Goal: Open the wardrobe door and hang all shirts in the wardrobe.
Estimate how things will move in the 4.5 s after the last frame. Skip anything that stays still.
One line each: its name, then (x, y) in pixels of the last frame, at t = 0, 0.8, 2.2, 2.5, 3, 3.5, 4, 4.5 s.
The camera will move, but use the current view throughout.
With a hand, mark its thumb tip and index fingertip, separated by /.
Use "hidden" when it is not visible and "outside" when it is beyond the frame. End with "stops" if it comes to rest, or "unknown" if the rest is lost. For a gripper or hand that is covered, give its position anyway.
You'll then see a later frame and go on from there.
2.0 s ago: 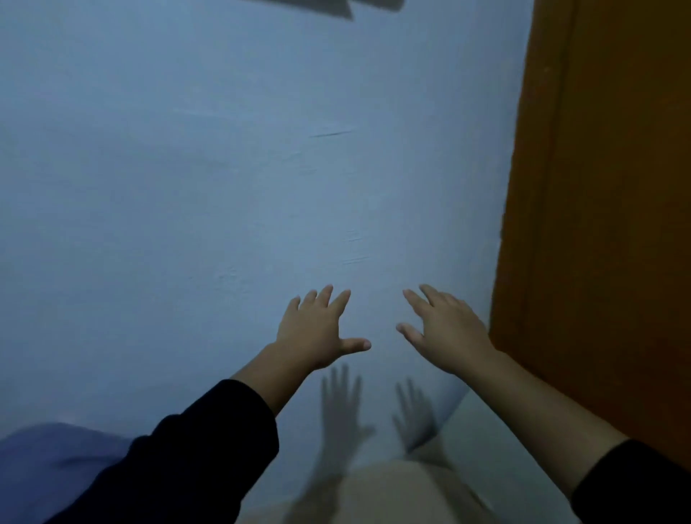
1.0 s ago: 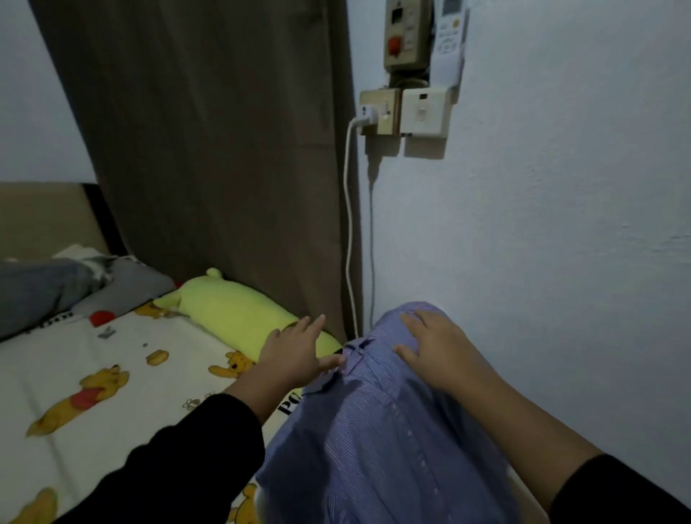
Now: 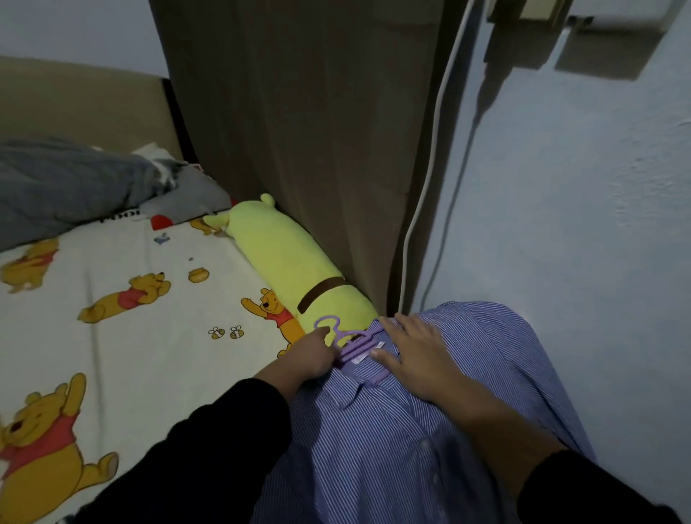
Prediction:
blue striped shirt on purple hanger: (399, 448) (433, 412) (397, 485) (397, 482) (396, 465) (401, 464) (406, 457) (427, 392)
pink shirt on purple hanger: hidden hidden (478, 341) (477, 340) (489, 338) (490, 332) (486, 316) (610, 250)
left hand: (342, 339)/(326, 324) (435, 260)/(459, 207) (341, 333)/(334, 367) (343, 331)/(330, 349) (337, 347)/(323, 314) (348, 322)/(341, 297) (363, 301)/(357, 296) (405, 226)/(407, 225)
right hand: (371, 345)/(380, 312) (461, 298)/(505, 206) (382, 382)/(380, 333) (383, 383)/(381, 334) (392, 369)/(393, 315) (398, 369)/(402, 309) (408, 357)/(410, 300) (479, 279)/(486, 205)

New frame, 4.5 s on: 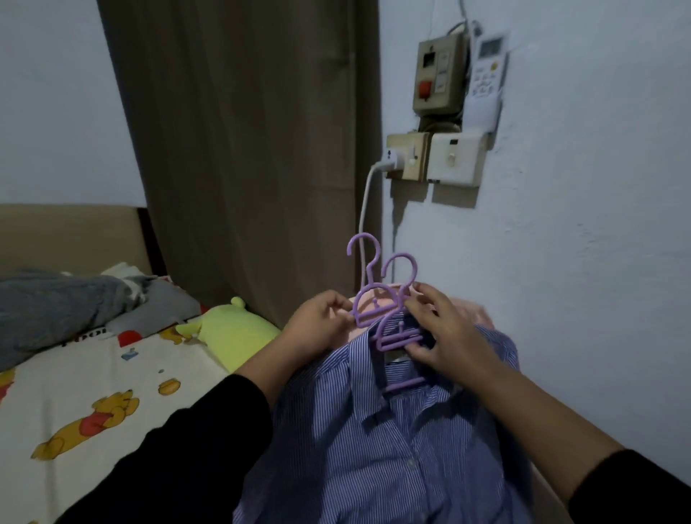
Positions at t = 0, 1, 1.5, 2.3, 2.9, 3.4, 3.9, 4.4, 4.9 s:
blue striped shirt on purple hanger: (394, 454) (653, 364) hidden hidden hidden hidden hidden hidden hidden
pink shirt on purple hanger: (470, 316) (422, 184) outside hidden hidden hidden hidden hidden hidden
left hand: (350, 315)/(351, 315) (678, 169)/outside unknown
right hand: (404, 346)/(398, 295) outside unknown

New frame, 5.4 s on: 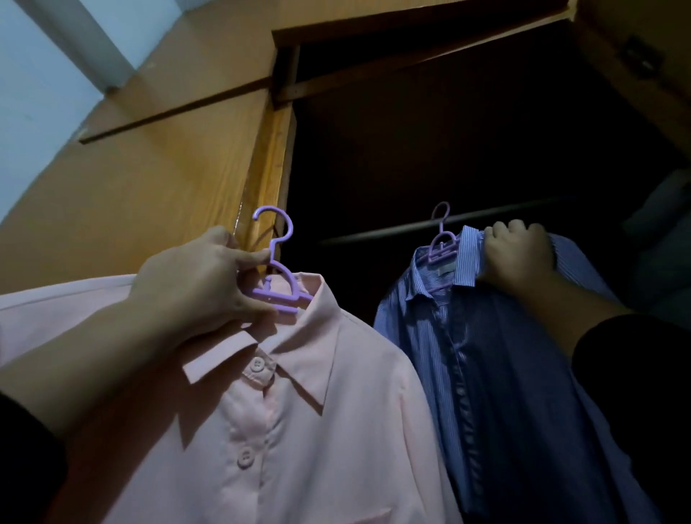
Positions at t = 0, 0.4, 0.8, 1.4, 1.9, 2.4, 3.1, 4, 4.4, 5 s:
blue striped shirt on purple hanger: (507, 384) (498, 363) (522, 375) (594, 266) stops
pink shirt on purple hanger: (259, 438) (289, 415) (289, 424) (280, 469) (273, 487) (359, 454) (451, 414) hidden hidden (497, 399)
left hand: (287, 314)/(274, 250) (308, 312)/(291, 248) (304, 320)/(288, 255) (300, 327)/(287, 261) (280, 326)/(268, 256) (240, 272)/(229, 222) (234, 269)/(227, 226) unknown
right hand: (471, 272)/(494, 240) (471, 258)/(489, 230) (510, 253)/(516, 241) (393, 346)/(401, 280) (352, 404)/(366, 304) (437, 364)/(443, 286) (488, 317)/(507, 254) unknown

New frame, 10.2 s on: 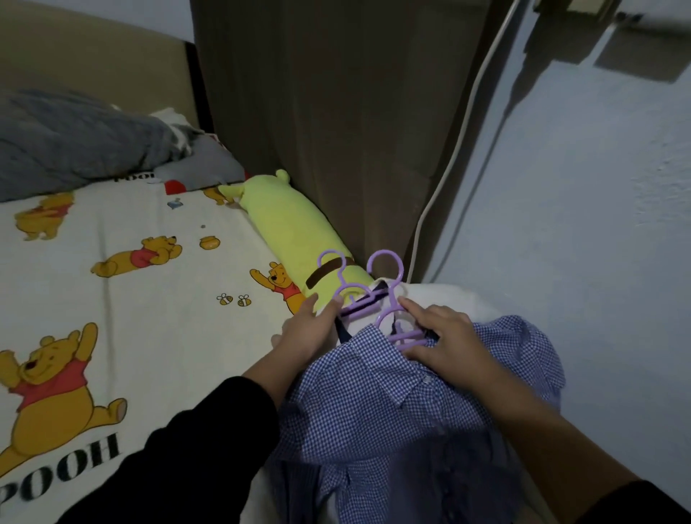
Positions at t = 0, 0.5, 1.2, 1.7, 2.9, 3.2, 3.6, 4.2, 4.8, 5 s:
blue checked shirt on purple hanger: (416, 432) (436, 410) outside hidden hidden hidden hidden hidden hidden hidden
white shirt with navy collar on purple hanger: (443, 303) (269, 291) (660, 259) hidden hidden hidden hidden hidden hidden hidden
left hand: (339, 291)/(317, 294) (432, 280)/(404, 196) unknown
right hand: (396, 346)/(399, 292) (455, 284)/(485, 218) unknown

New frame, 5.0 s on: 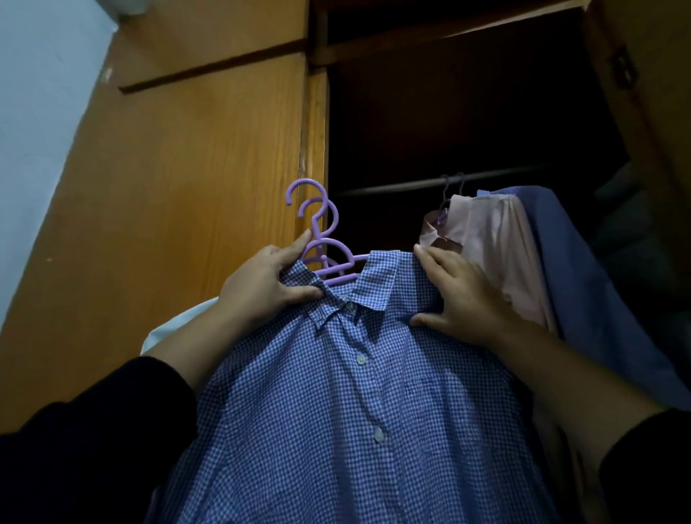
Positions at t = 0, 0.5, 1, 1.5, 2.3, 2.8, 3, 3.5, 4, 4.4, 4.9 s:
blue checked shirt on purple hanger: (367, 400) (368, 390) (388, 374) (423, 345) (474, 328) (467, 296) (469, 295) (479, 300) (468, 272) stops
white shirt with navy collar on purple hanger: (175, 330) (177, 402) (204, 379) (232, 372) (289, 355) (328, 323) (330, 320) (336, 327) (337, 348) (375, 359) (422, 334)
left hand: (323, 287)/(310, 224) (312, 253)/(298, 222) (299, 258)/(294, 214) (300, 246)/(284, 198) (318, 251)/(304, 203) (328, 244)/(314, 195) (331, 243)/(315, 193) (334, 249)/(323, 201) (334, 252)/(320, 213) (352, 256)/(325, 194) (332, 256)/(311, 209)
right hand: (408, 321)/(417, 241) (440, 318)/(445, 259) (454, 313)/(463, 255) (484, 281)/(517, 244) (475, 223)/(476, 209) (464, 215)/(467, 203) (464, 213)/(468, 203) (466, 224)/(466, 204) (393, 302)/(402, 238) (430, 296)/(439, 246) (486, 267)/(505, 230)

